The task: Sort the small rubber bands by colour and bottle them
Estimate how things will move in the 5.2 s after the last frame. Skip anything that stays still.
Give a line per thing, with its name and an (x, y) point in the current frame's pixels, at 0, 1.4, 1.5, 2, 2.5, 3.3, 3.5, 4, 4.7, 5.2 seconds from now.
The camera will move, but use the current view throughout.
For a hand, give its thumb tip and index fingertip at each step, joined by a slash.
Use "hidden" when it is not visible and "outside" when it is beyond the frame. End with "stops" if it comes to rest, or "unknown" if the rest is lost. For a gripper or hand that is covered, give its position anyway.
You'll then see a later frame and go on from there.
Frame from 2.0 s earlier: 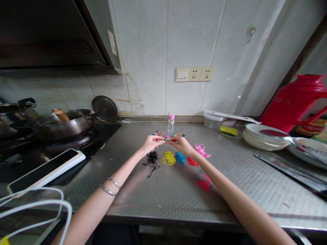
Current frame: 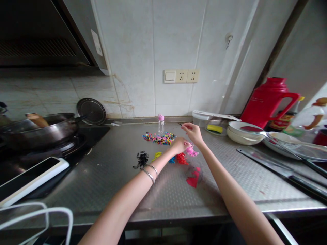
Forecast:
small red rubber band: hidden hidden hidden (175, 142) (189, 138) (188, 138) (187, 138) (186, 139) (185, 140) hidden
left hand: (190, 145)/(189, 148) (154, 140)/(155, 142) (154, 141)/(154, 143) (152, 141)/(153, 143) (150, 140)/(150, 142) (159, 143)/(160, 141) (158, 143)/(159, 142) (170, 142)/(171, 143) (156, 140)/(160, 136) (141, 139)/(144, 137)
right hand: (183, 127)/(181, 127) (171, 139)/(168, 140) (176, 139)/(174, 140) (176, 143)/(176, 143) (189, 139)/(189, 140) (188, 140)/(187, 142) (187, 141)/(186, 142) (186, 141)/(186, 143) (186, 141)/(186, 144) (183, 141)/(180, 140)

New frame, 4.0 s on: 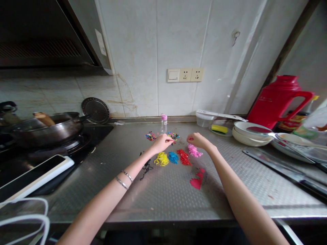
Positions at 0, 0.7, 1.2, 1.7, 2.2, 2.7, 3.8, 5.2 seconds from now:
small yellow rubber band: hidden hidden hidden (175, 139) (175, 138) (161, 149) hidden hidden
left hand: (173, 142)/(174, 143) (159, 139)/(163, 136) (144, 138)/(147, 136) (143, 140)/(147, 138) (143, 140)/(147, 138) (150, 141)/(150, 140) (162, 141)/(163, 143) (153, 140)/(154, 141)
right hand: (190, 141)/(190, 144) (190, 141)/(189, 144) (186, 141)/(183, 141) (177, 140)/(175, 141) (176, 139)/(176, 139) (164, 153)/(161, 152) (175, 142)/(173, 142) (177, 138)/(176, 139)

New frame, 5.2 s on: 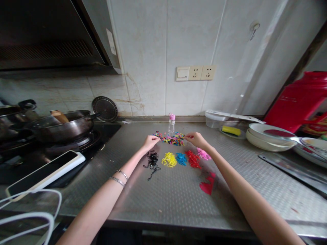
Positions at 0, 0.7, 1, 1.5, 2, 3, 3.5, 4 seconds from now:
small yellow rubber band: (184, 137) (173, 150) hidden hidden hidden hidden hidden hidden
small yellow rubber band: hidden hidden hidden hidden hidden (160, 136) (163, 134) (155, 155)
left hand: (160, 139)/(161, 141) (160, 140)/(161, 140) (160, 140)/(161, 141) (159, 141)/(161, 142) (159, 141)/(161, 143) (160, 137)/(161, 138) (162, 132)/(163, 133) (154, 153)/(156, 154)
right hand: (185, 139)/(184, 140) (178, 151)/(175, 152) (181, 143)/(178, 143) (184, 144)/(181, 144) (179, 143)/(174, 141) (182, 142)/(177, 142) (184, 142)/(179, 141) (183, 144)/(181, 143)

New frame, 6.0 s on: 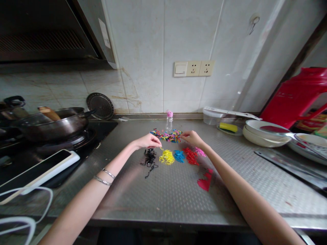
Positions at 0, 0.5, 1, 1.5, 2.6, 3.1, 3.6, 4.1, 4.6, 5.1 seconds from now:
small red rubber band: hidden hidden hidden hidden hidden (166, 138) (165, 138) (163, 143) (161, 147) (183, 144)
left hand: (161, 147)/(161, 148) (161, 140)/(162, 141) (153, 133)/(153, 134) (150, 134)/(149, 135) (150, 135)/(151, 136) (166, 143)/(167, 140) (165, 142)/(166, 143) (165, 144)/(163, 148) (162, 147)/(161, 149) (180, 143)/(182, 144)
right hand: (181, 136)/(180, 139) (177, 135)/(176, 138) (166, 144)/(164, 143) (180, 141)/(176, 138) (177, 136)/(175, 132) (168, 140)/(165, 134) (168, 140)/(165, 134) (168, 142)/(164, 137) (174, 144)/(168, 144) (185, 134)/(181, 133)

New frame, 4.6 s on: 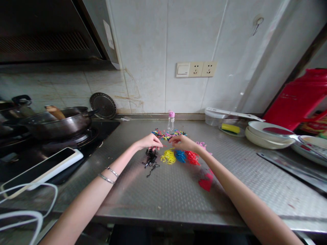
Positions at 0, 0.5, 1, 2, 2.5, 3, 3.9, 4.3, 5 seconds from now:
small red rubber band: (162, 146) (184, 144) hidden hidden hidden hidden hidden hidden hidden
small blue rubber band: hidden hidden hidden hidden (185, 133) (188, 133) (188, 143) (186, 144) hidden
left hand: (164, 146)/(162, 149) (182, 143)/(183, 144) (177, 139)/(180, 138) (155, 133)/(158, 133) (154, 132)/(157, 132) (154, 132)/(157, 132) (155, 134)/(158, 134) (155, 134)/(158, 134) (164, 136)/(164, 135)
right hand: (175, 144)/(169, 143) (186, 134)/(183, 133) (191, 138)/(188, 135) (189, 138)/(185, 136) (188, 135)/(185, 133) (192, 136)/(187, 133) (194, 146)/(189, 145) (192, 148)/(187, 145) (190, 141)/(188, 142)

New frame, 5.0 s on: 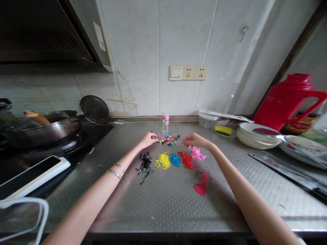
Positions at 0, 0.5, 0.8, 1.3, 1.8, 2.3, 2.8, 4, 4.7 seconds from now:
small black rubber band: hidden hidden (158, 139) (158, 139) (166, 141) (162, 138) (157, 138) (145, 157) hidden
small yellow rubber band: hidden hidden (159, 142) (159, 140) (167, 142) (170, 142) (163, 152) hidden hidden
right hand: (184, 144)/(183, 146) (186, 143)/(183, 144) (186, 143)/(183, 145) (176, 143)/(173, 140) (168, 143)/(166, 142) (170, 142)/(168, 142) (166, 151)/(164, 152) (186, 138)/(185, 138) (182, 137)/(177, 135)

